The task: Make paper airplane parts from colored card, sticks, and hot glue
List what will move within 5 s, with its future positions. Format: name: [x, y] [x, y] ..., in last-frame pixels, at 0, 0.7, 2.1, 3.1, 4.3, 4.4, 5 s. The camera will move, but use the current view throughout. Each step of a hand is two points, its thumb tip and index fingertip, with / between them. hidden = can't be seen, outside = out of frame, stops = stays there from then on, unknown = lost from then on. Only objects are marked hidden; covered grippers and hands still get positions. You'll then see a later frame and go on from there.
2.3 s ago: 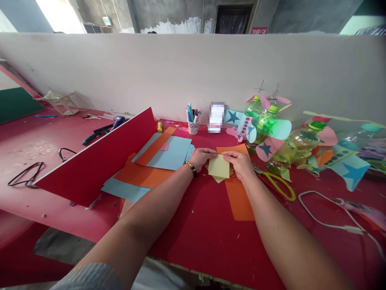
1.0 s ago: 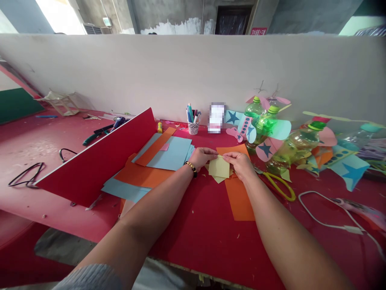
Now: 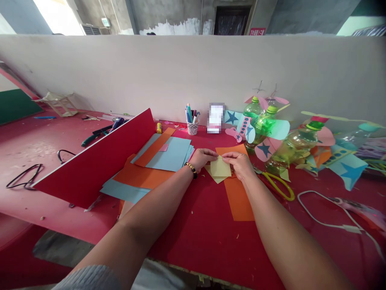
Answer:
small yellow card for a rolled tube: [220, 167] [220, 166] [219, 165] [220, 162] [220, 160] [220, 160] [220, 157]
right hand: [221, 158]/[223, 156] [221, 157]/[223, 156] [220, 157]/[222, 155] [222, 156]/[223, 155] [223, 156]/[225, 154] [223, 156]/[225, 153] [214, 162]/[221, 143]

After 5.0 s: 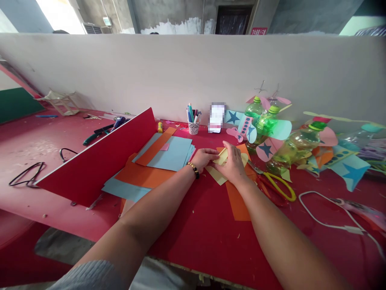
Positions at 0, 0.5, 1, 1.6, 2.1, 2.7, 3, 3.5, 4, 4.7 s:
small yellow card for a rolled tube: [221, 156] [222, 156] [223, 163] [223, 163] [222, 163] [221, 162] [221, 162] [221, 162] [221, 162] [206, 191]
left hand: [222, 157]/[219, 154] [222, 157]/[220, 155] [221, 162]/[222, 161] [220, 163]/[221, 161] [221, 164]/[221, 161] [220, 165]/[219, 161] [221, 164]/[220, 163] [220, 164]/[219, 162] [221, 167]/[221, 161] [197, 198]/[206, 199]
right hand: [215, 161]/[223, 142] [218, 161]/[223, 142] [224, 155]/[225, 154] [224, 155]/[226, 156] [223, 157]/[226, 156] [222, 158]/[224, 158] [221, 159]/[224, 158] [222, 159]/[225, 156] [221, 160]/[224, 157] [205, 181]/[204, 178]

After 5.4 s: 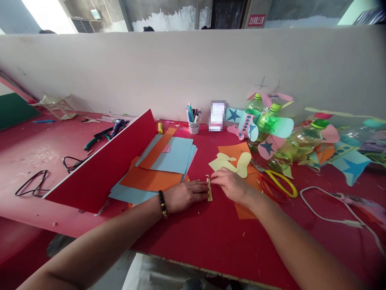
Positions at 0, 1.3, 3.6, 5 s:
pink hot glue gun: [368, 207] [368, 207] [342, 202] [231, 178]
right hand: [220, 182]/[209, 187] [227, 201]/[210, 201] [318, 211]/[312, 213] [229, 187]/[228, 177]

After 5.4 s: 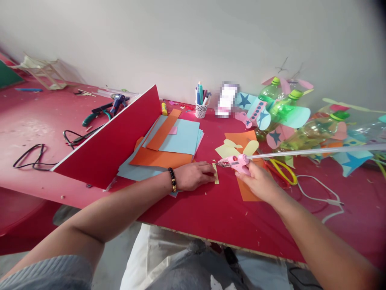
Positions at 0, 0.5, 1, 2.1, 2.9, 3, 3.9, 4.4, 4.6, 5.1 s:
pink hot glue gun: [238, 164] [238, 167] [241, 173] [244, 183] [268, 185] [275, 186] [282, 185] stops
right hand: [237, 172]/[234, 162] [239, 175]/[235, 166] [242, 183]/[238, 171] [246, 193]/[241, 184] [268, 193]/[265, 196] [276, 195]/[271, 195] [284, 194]/[279, 194] stops

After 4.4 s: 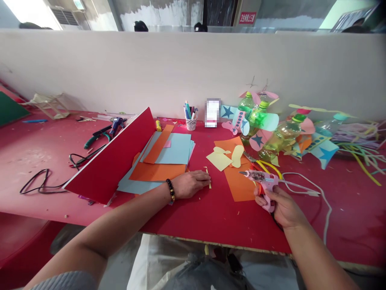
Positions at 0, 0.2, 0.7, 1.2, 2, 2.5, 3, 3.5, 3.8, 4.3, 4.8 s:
left hand: [203, 188]/[212, 186] [203, 188]/[213, 186] [204, 188]/[213, 186] [205, 189]/[213, 186] [205, 189]/[212, 186] [205, 190]/[212, 186] [205, 192]/[213, 187] [204, 192]/[213, 188] [205, 191]/[213, 187] [201, 176]/[205, 176] [209, 179]/[208, 181]

